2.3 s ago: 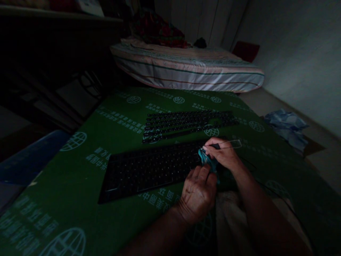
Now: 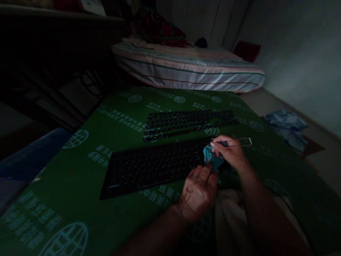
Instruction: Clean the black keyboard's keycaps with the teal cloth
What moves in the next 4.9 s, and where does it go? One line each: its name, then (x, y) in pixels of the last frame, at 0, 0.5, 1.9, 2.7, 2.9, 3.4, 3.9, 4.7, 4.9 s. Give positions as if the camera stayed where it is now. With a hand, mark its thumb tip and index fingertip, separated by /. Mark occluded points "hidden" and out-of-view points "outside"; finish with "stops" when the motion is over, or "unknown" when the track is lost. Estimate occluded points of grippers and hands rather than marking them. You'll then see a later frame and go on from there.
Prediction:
wire keycap puller with dark handle: (226, 144) (222, 144) (222, 143) (222, 144) (219, 145) (221, 143) (221, 143) (222, 144) (219, 145)
right hand: (211, 143)/(213, 145) (206, 145)/(209, 147) (206, 145)/(209, 147) (206, 144)/(208, 147) stops

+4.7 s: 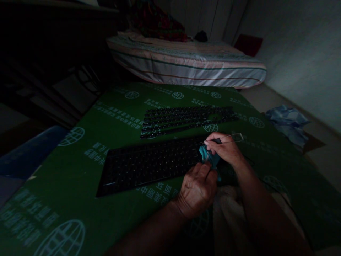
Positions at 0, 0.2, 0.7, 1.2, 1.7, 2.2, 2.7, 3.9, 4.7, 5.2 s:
wire keycap puller with dark handle: (220, 141) (217, 142) (220, 140) (220, 141) (221, 141) (221, 142) (220, 141) (223, 139) stops
right hand: (204, 142)/(207, 144) (202, 143)/(204, 145) (204, 142)/(206, 145) (205, 142)/(207, 146) (205, 142)/(208, 146) (205, 143)/(209, 147) (204, 142)/(207, 146) (208, 140)/(210, 143) (212, 139)/(214, 144) (209, 141)/(213, 146)

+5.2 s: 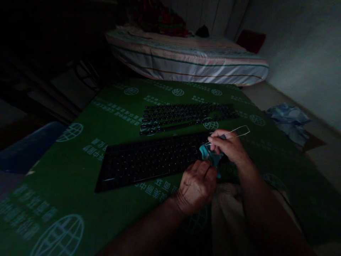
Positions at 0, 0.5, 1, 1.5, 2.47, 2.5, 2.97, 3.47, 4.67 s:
teal cloth: (210, 155) (208, 152) (208, 152) (208, 152) (212, 151) (211, 151) (211, 151) (210, 148) (210, 147)
wire keycap puller with dark handle: (224, 137) (221, 137) (220, 139) (219, 138) (214, 132) (214, 132) (213, 131) stops
left hand: (214, 177)/(216, 174) (213, 175)/(214, 170) (212, 176)/(214, 172) (213, 176)/(215, 174) (217, 171)/(217, 166) (217, 171)/(217, 165) (214, 169)/(213, 163) (214, 167)/(214, 157) (215, 169)/(213, 163)
right hand: (209, 139)/(212, 143) (205, 138)/(209, 141) (204, 140)/(207, 143) (204, 139)/(208, 143) (204, 133)/(206, 136) stops

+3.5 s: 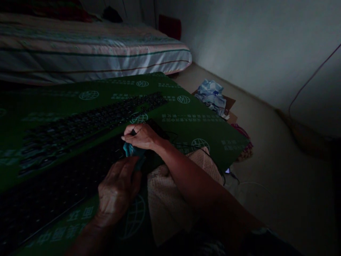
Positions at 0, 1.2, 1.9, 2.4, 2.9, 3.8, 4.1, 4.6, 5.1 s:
left hand: (138, 169)/(137, 159) (142, 170)/(140, 165) (137, 171)/(141, 164) (139, 168)/(139, 161) (134, 173)/(144, 155) unknown

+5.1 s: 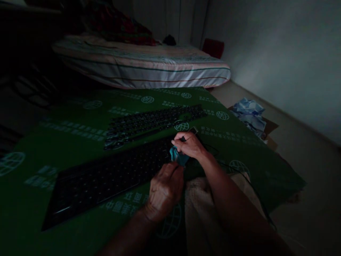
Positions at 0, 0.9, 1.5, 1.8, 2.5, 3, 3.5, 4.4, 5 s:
teal cloth: (178, 156) (174, 157) (173, 158) stops
left hand: (181, 174)/(184, 169) (182, 179)/(186, 174) (181, 178)/(185, 177) (180, 178)/(184, 176) (181, 178)/(183, 176) (179, 177)/(182, 175) stops
right hand: (172, 142)/(174, 145) (169, 144)/(172, 148) stops

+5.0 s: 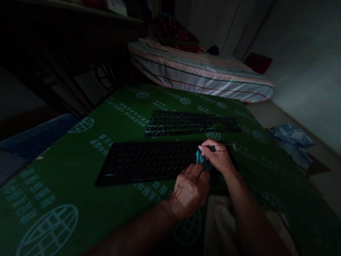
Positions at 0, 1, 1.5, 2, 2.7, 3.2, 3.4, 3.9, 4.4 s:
wire keycap puller with dark handle: (214, 149) (217, 148) (218, 148) (222, 147) (217, 148) (216, 147) (221, 148) (215, 147) (213, 147)
left hand: (206, 180)/(209, 180) (208, 185)/(208, 190) (207, 183)/(208, 186) (204, 178)/(207, 179) (198, 175)/(202, 175) (199, 172)/(200, 169) (199, 169)/(199, 170) (195, 167)/(198, 167) (197, 169)/(200, 170)

